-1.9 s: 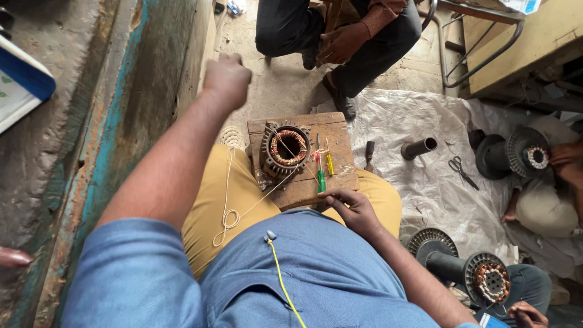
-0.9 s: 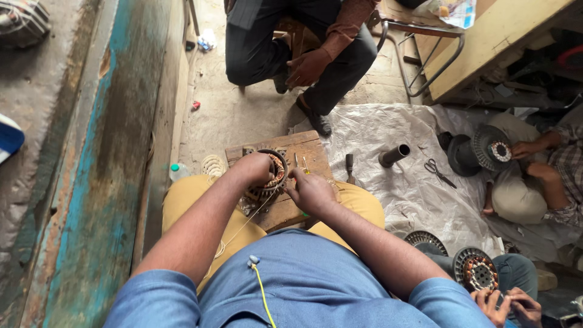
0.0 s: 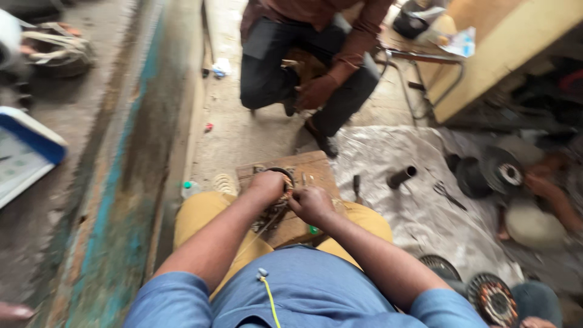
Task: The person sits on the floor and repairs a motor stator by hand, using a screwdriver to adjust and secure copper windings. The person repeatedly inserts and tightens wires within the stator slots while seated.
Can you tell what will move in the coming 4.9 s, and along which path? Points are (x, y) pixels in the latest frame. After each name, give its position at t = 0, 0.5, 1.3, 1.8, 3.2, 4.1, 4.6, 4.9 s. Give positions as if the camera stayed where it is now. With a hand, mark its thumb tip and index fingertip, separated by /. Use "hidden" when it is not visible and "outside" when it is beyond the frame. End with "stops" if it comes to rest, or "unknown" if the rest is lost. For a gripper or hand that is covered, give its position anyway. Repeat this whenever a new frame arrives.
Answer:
white lacing string: (261, 231) (264, 227) (264, 228) (263, 230) (235, 246) (217, 211) stops
left hand: (279, 186)/(279, 185) (278, 190)/(275, 188) (277, 188)/(276, 187) (278, 189)/(277, 186) (265, 193)/(267, 192) (267, 191)/(268, 186) stops
right hand: (287, 198)/(292, 200) (289, 200)/(299, 205) (301, 205)/(311, 209) (300, 205)/(311, 207) (295, 196)/(297, 187) (289, 208)/(299, 200) stops

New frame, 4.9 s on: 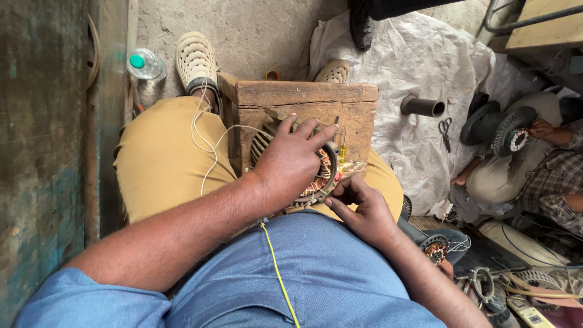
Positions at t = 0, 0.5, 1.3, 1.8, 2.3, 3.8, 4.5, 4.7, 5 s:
motor stator with copper windings: (302, 165) (308, 174) (312, 178) (313, 177) (314, 178) (312, 183) (292, 152) (293, 150) (288, 141)
white lacing string: (216, 158) (221, 166) (259, 244) (266, 258) (254, 246) (246, 256) (223, 163) stops
left hand: (308, 176)/(307, 164) (311, 174)/(312, 163) (305, 176)/(303, 170) (307, 178)/(311, 176) (306, 178)/(311, 172) (310, 178)/(314, 167) (313, 179)/(313, 166) (316, 177)/(313, 165) (321, 165)/(315, 160)
right hand: (328, 201)/(338, 194) (332, 203)/(337, 201) (346, 222)/(341, 212) (345, 225)/(340, 225) (336, 197)/(330, 202) (332, 223)/(334, 219) (325, 212)/(328, 212) (324, 210)/(327, 210) (324, 208)/(324, 206)

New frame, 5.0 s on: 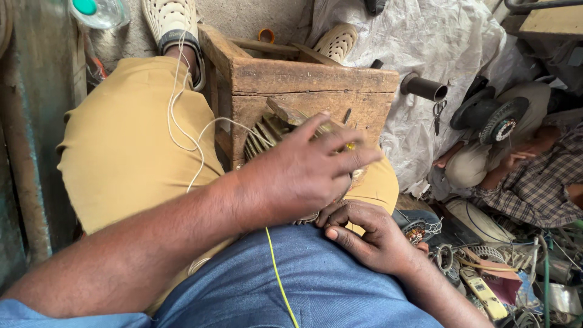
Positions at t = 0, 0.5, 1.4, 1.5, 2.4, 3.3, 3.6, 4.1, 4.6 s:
motor stator with copper windings: (303, 166) (325, 191) (325, 191) (325, 191) (307, 176) (313, 186) (315, 190) (320, 181) (324, 179)
white lacing string: (201, 155) (213, 156) (233, 150) (221, 279) (220, 164) (232, 188) (368, 250) (459, 323) (384, 278)
left hand: (339, 193)/(330, 183) (347, 215)/(328, 209) (326, 218)/(316, 199) (322, 181)/(317, 164) (312, 191)/(313, 185) (312, 190)/(314, 186) (321, 187)/(321, 184) (321, 173)/(320, 168) (320, 171)/(319, 167)
right hand: (329, 234)/(328, 229) (331, 224)/(332, 218) (330, 229)/(325, 222) (328, 229)/(326, 226) (329, 226)/(326, 222) (360, 241)/(357, 238) (401, 279)/(394, 274) outside outside

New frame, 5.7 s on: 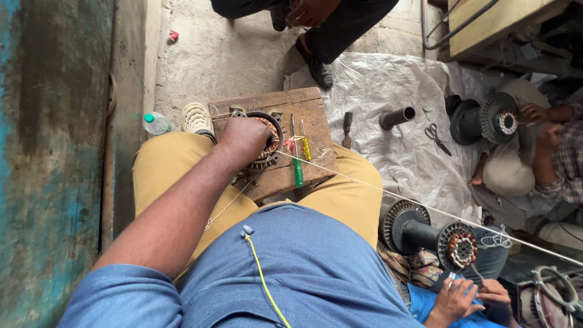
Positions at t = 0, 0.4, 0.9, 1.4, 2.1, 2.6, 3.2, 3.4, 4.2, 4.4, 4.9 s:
white lacing string: (401, 197) (363, 182) (332, 168) (288, 155) (410, 162) (277, 147) (362, 150) (368, 147) (290, 155) (299, 157) (382, 160)
right hand: (422, 246)/(427, 245) (433, 234)/(439, 232) (325, 130)/(322, 111) (296, 166)/(304, 141) (511, 179)/(514, 172) (293, 162)/(304, 139) (452, 156)/(448, 158) (455, 155)/(451, 155) (307, 166)/(306, 164) (327, 168)/(327, 165) (495, 180)/(507, 168)

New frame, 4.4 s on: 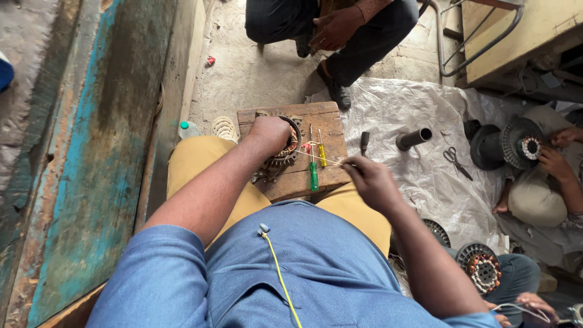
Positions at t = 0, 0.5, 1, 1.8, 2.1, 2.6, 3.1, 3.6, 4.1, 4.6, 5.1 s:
white lacing string: (319, 158) (399, 168) (306, 151) (310, 156) (313, 160) (314, 161) (313, 162) (312, 161) (311, 160) (319, 160) (368, 158)
left hand: (280, 140)/(280, 139) (279, 140)/(280, 139) (279, 139)/(279, 138) (281, 138)/(280, 136) (281, 150)/(269, 147) (313, 137)/(324, 116) (300, 143)/(303, 89) (301, 141)/(309, 94) (291, 134)/(290, 89) (279, 133)/(281, 100) (278, 135)/(282, 116)
right hand: (345, 168)/(345, 166) (514, 187)/(525, 175) (312, 170)/(319, 153) (324, 168)/(329, 175) (326, 169)/(330, 176) (327, 169)/(332, 178) (326, 171)/(336, 182) (326, 171)/(335, 181) (327, 172)/(337, 181) (345, 169)/(350, 178) (440, 163)/(437, 177)

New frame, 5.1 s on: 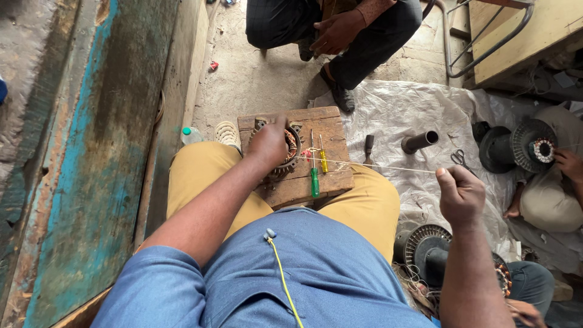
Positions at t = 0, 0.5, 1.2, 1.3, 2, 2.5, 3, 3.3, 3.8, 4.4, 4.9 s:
white lacing string: (369, 165) (381, 171) (307, 162) (307, 167) (305, 168) (307, 166) (299, 180) (297, 168) (292, 169) stops
left hand: (277, 142)/(282, 124) (284, 149)/(290, 139) (292, 178)/(289, 154) (293, 178)/(290, 155) (302, 175)/(283, 153) (297, 172)/(284, 157) (278, 178)/(275, 165) (297, 182)/(287, 160) (289, 175)/(285, 157) (285, 167)/(289, 161) (291, 173)/(283, 158)
right hand: (444, 170)/(441, 184) (467, 180)/(464, 186) (319, 178)/(322, 159) (313, 176)/(316, 157) (320, 185)/(314, 181) (326, 180)/(321, 179) (320, 195)/(313, 196) (313, 171)/(307, 175) (306, 166)/(300, 169) (301, 176)/(298, 182) (299, 174)/(294, 176)

